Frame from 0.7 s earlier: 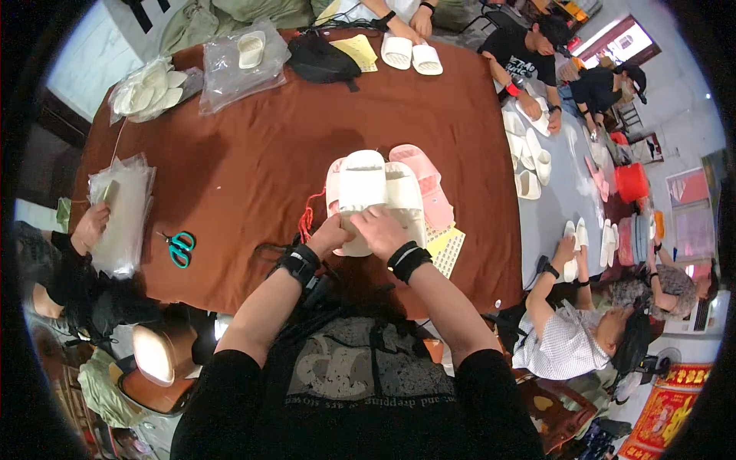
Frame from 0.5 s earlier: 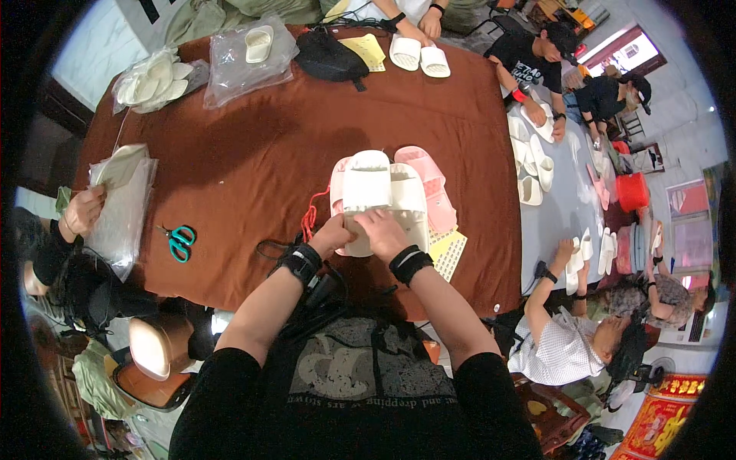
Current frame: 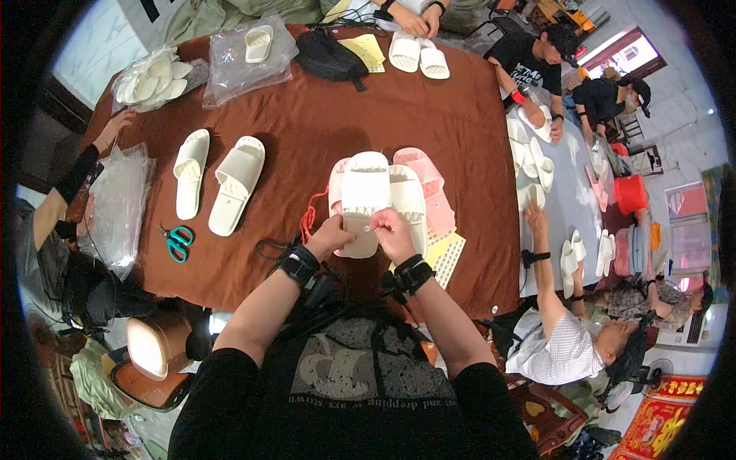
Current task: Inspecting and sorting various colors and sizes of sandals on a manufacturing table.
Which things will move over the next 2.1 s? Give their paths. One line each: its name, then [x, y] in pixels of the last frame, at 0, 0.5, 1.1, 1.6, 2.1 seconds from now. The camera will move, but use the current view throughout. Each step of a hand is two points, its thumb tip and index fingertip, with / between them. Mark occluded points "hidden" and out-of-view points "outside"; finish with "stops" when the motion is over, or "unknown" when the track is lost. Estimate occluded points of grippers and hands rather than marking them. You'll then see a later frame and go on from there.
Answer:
left hand: [355, 238]/[357, 224] [352, 230]/[347, 222] [361, 235]/[360, 233] [355, 239]/[351, 238] [345, 239]/[340, 233]
right hand: [376, 227]/[373, 218] [382, 237]/[385, 229] [381, 237]/[378, 233] [370, 243]/[370, 240] [365, 246]/[361, 247]

